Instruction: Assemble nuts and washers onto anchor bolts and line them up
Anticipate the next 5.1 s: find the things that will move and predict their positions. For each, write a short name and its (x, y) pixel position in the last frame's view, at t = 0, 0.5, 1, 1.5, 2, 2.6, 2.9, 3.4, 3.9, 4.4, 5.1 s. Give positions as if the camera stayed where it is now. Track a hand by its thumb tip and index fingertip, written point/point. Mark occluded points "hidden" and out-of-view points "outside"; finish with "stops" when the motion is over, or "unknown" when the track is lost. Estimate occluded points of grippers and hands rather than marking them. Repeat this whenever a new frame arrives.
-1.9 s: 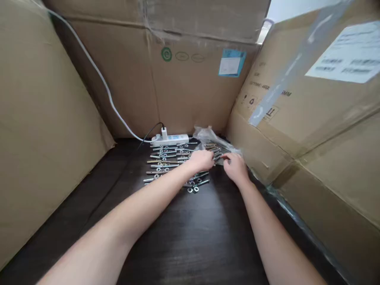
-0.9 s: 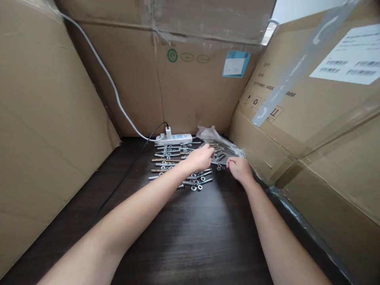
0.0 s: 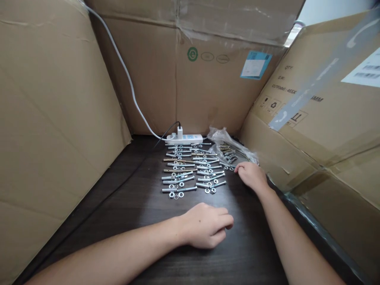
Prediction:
silver anchor bolt with sleeve: hidden hidden hidden hidden (239, 165) (234, 172) (200, 191) (196, 195) (197, 186) (195, 188) (197, 183)
left hand: (223, 233)/(228, 231) (223, 234)/(228, 232) (223, 233)/(227, 233) (223, 233)/(227, 233) (222, 233)/(226, 233) (208, 208)/(216, 204) (195, 192)/(195, 193) (197, 194)/(194, 200) (193, 189)/(196, 188) (192, 185)/(188, 198) (188, 190)/(192, 193)
right hand: (243, 169)/(237, 173) (233, 164)/(231, 159) (235, 165)/(230, 159) (241, 164)/(237, 162) (238, 165)/(237, 164) (228, 166)/(225, 161) (199, 193)/(196, 189) (196, 197)/(189, 190) (196, 191)/(195, 186) (195, 194)/(195, 193) (199, 188)/(198, 185)

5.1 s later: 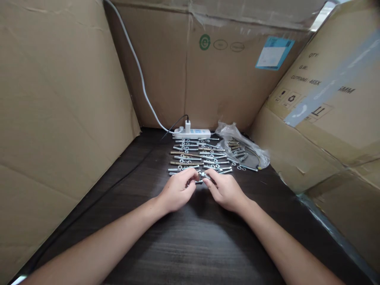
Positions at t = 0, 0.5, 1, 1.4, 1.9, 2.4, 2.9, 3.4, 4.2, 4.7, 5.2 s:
silver anchor bolt with sleeve: (203, 175) (204, 177) (205, 177) (205, 179) (205, 181) stops
small silver hex nut: (201, 175) (202, 176) (202, 177) (202, 179) (200, 181) (200, 180) (199, 181) stops
left hand: (193, 181)/(197, 185) (196, 180)/(202, 176) (196, 182)/(202, 177) (199, 184)/(202, 180) (196, 177)/(195, 189) (199, 186)/(202, 180) (200, 180)/(197, 190) (199, 187)/(202, 182) (202, 181)/(197, 191) (201, 184)/(202, 182) (198, 178)/(199, 186)
right hand: (205, 180)/(203, 178) (204, 182)/(202, 180) (204, 183)/(202, 180) (204, 184)/(202, 181) (204, 187)/(202, 183) stops

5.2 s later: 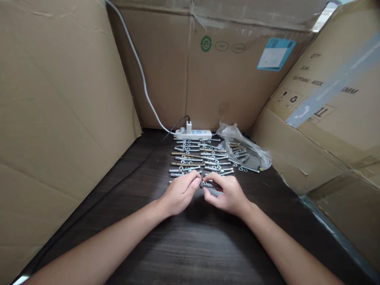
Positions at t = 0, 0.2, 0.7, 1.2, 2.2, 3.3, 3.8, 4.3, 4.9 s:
left hand: (200, 180)/(200, 187) (202, 187)/(203, 183) (202, 188)/(204, 185) (200, 182)/(203, 183) (202, 187)/(203, 182) (203, 185)/(203, 186) (200, 178)/(199, 184) stops
right hand: (206, 190)/(204, 184) (206, 189)/(205, 182) (206, 189)/(204, 182) (206, 189)/(205, 182) (206, 187)/(206, 182) (207, 189)/(205, 182) (207, 187)/(205, 180) (204, 184)/(200, 178) (203, 185)/(197, 179)

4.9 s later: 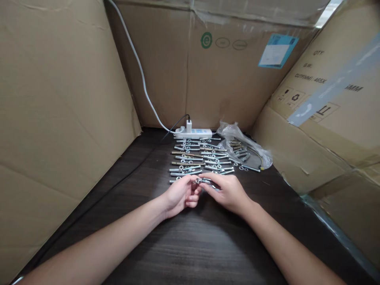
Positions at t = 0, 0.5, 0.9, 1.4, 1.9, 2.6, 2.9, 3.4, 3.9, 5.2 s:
silver anchor bolt with sleeve: (205, 182) (205, 183) (209, 180) (225, 163) (258, 160) (255, 159) (242, 161) (224, 183) (227, 183) (249, 165)
thin metal washer: (198, 181) (198, 185) (246, 173) stops
left hand: (198, 179)/(200, 187) (199, 180)/(201, 187) (201, 183)/(201, 190) (216, 201)/(216, 198) (224, 204)/(220, 202) (221, 202)/(219, 206) (217, 185)/(217, 194) (223, 180)/(219, 189) (221, 178)/(217, 194) (236, 164)/(234, 164)
right hand: (204, 185)/(198, 178) (204, 187)/(198, 179) (209, 180)/(208, 178) (228, 165)/(225, 168) (251, 159)/(247, 160) (255, 160)/(250, 159) (244, 165)/(238, 162) (223, 186)/(217, 183) (228, 184)/(222, 170) (255, 170)/(250, 169)

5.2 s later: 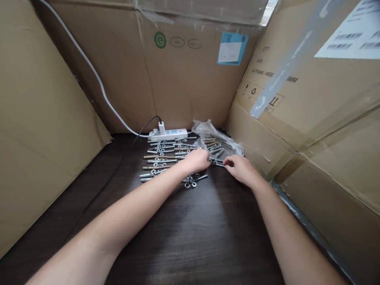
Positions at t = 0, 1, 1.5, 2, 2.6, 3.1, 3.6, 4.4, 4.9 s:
silver anchor bolt with sleeve: (217, 162) (227, 160) (210, 167) stops
silver anchor bolt with nut: hidden hidden hidden hidden hidden (228, 154) (216, 155) (221, 151) (179, 182)
left hand: (207, 162)/(207, 163) (217, 169)/(225, 171) (198, 181)/(203, 185) (175, 211)/(179, 216) (173, 208)/(175, 213) (172, 207)/(176, 210) (171, 203)/(178, 203) (172, 202)/(180, 201) (170, 190)/(176, 181)
right hand: (227, 166)/(223, 166) (232, 164)/(227, 168) (228, 171)/(223, 176) (219, 162)/(217, 153) (224, 155)/(226, 154) (226, 155)/(231, 155) (220, 152)/(221, 154) (217, 151)/(219, 154) (179, 186)/(178, 185)

